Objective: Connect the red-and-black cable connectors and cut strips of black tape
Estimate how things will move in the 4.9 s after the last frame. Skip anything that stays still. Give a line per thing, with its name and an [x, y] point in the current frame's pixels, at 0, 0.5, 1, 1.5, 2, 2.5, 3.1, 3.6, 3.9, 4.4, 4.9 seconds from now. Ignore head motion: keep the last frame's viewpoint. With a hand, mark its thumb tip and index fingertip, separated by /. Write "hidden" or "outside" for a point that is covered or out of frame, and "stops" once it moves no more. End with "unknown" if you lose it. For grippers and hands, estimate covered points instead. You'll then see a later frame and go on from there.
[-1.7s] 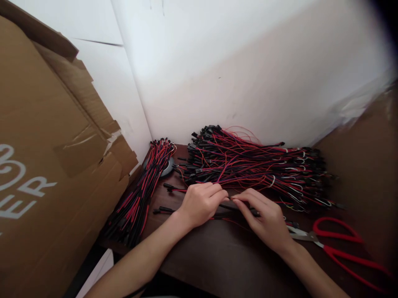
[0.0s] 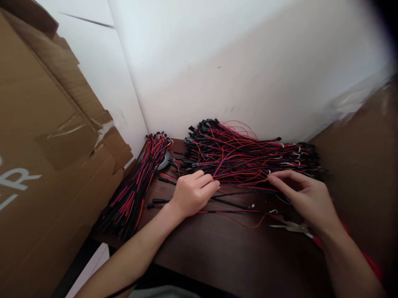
red-and-black cable with connectors: [241, 186] [236, 187] [237, 186] [236, 186] [232, 183] [236, 184] [236, 188] stops
left hand: [220, 184]/[217, 185] [217, 180]/[213, 181] [217, 181]/[214, 180] [215, 180]/[211, 181] [217, 180]/[214, 180] [217, 183]/[212, 185] [225, 201]/[215, 189] [220, 201]/[215, 191] [219, 200]/[216, 190] [224, 195]/[219, 189] [225, 191]/[219, 192]
right hand: [267, 177]/[267, 178] [250, 189]/[249, 188] [254, 187]/[257, 193] [251, 187]/[250, 187] [242, 188]/[236, 180] [251, 184]/[255, 187] [253, 181]/[256, 186] [260, 182]/[262, 180] [271, 183]/[269, 174] [268, 180]/[266, 176] [252, 183]/[251, 183]

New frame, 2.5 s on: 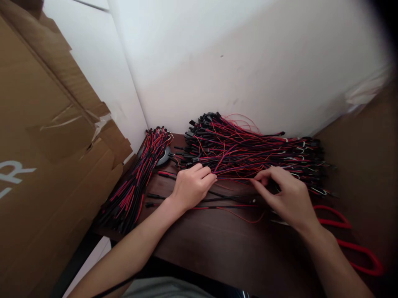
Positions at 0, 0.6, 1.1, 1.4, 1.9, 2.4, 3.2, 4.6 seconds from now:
red-and-black cable with connectors: [236, 180] [237, 184] [239, 185] [239, 184] [240, 184] [239, 183] [231, 184] [223, 187]
left hand: [217, 178]/[212, 180] [225, 196]/[215, 184] [220, 196]/[216, 187] [219, 195]/[216, 185] [224, 190]/[220, 185] [225, 186]/[219, 187] [226, 187]/[225, 176] [191, 196]/[192, 191]
right hand: [252, 179]/[256, 183] [254, 176]/[257, 181] [262, 177]/[264, 175] [272, 178]/[271, 169] [270, 175]/[267, 171] [253, 178]/[252, 178] [239, 188]/[232, 186] [254, 181]/[250, 179]

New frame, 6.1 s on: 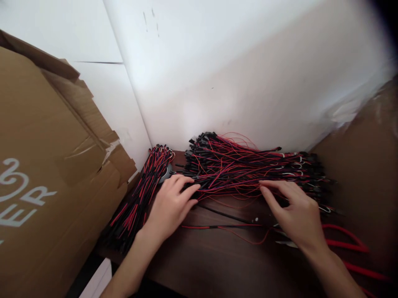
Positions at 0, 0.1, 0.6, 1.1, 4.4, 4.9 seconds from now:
red-and-black cable with connectors: [230, 189] [231, 187] [231, 188] [243, 181] hidden hidden
left hand: [193, 195]/[197, 186] [205, 192]/[206, 189] [178, 192]/[184, 194] [206, 194]/[208, 180] [237, 138]/[244, 139] [278, 169]/[287, 146]
right hand: [263, 188]/[259, 184] [261, 189]/[257, 176] [282, 181]/[278, 176] [295, 180]/[303, 174] unknown

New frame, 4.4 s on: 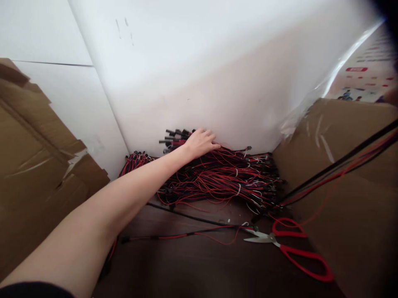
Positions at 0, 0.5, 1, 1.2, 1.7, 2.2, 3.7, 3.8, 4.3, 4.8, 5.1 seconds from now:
red-and-black cable with connectors: hidden hidden [239, 203] [217, 199] [217, 205] [218, 215] [207, 214] [207, 214] [204, 217] stops
left hand: [212, 148]/[218, 148] [242, 179]/[249, 157] [178, 206]/[181, 198] [173, 207]/[174, 200] [170, 205]/[171, 193] [167, 200]/[168, 188] [169, 200]/[169, 195] [169, 200]/[170, 196] [169, 200]/[170, 197] stops

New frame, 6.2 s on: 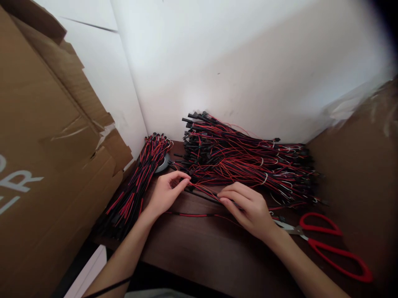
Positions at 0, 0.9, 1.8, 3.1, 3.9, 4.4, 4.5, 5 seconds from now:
red-and-black cable with connectors: [227, 199] [227, 198] [220, 199] [241, 210] [225, 202] stops
left hand: [190, 180]/[191, 181] [192, 179]/[190, 177] [190, 178]/[189, 179] [197, 189]/[201, 183] [199, 195]/[201, 179] stops
right hand: [223, 199]/[216, 199] [222, 190]/[218, 196] [206, 187]/[200, 193] [206, 193]/[205, 197] [209, 192]/[208, 196] [207, 197]/[205, 200] [207, 197]/[205, 199] [209, 193]/[208, 196]

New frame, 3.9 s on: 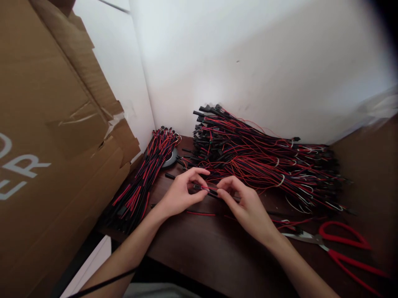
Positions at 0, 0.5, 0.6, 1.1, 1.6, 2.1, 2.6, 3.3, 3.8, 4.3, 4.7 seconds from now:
red-and-black cable with connectors: [236, 201] [235, 203] [233, 203] [233, 201] [234, 200] [238, 199] [236, 191] [233, 190] [234, 187] [240, 197] [239, 198]
left hand: [208, 192]/[210, 175] [210, 189]/[208, 174] [210, 189]/[208, 174] [209, 190]/[210, 176] [210, 189]/[207, 172] [208, 186]/[209, 184] [202, 177]/[200, 174] [203, 176]/[199, 173] [202, 175]/[199, 171] [207, 181]/[204, 178] [207, 182]/[206, 179]
right hand: [219, 189]/[218, 193] [216, 194]/[214, 197] [216, 194]/[214, 197] [219, 190]/[217, 194] [221, 191]/[214, 191] [219, 190]/[223, 197] [235, 189]/[251, 206] [232, 189]/[240, 201] [232, 189]/[235, 193] [222, 192]/[220, 189] [222, 191]/[225, 197]

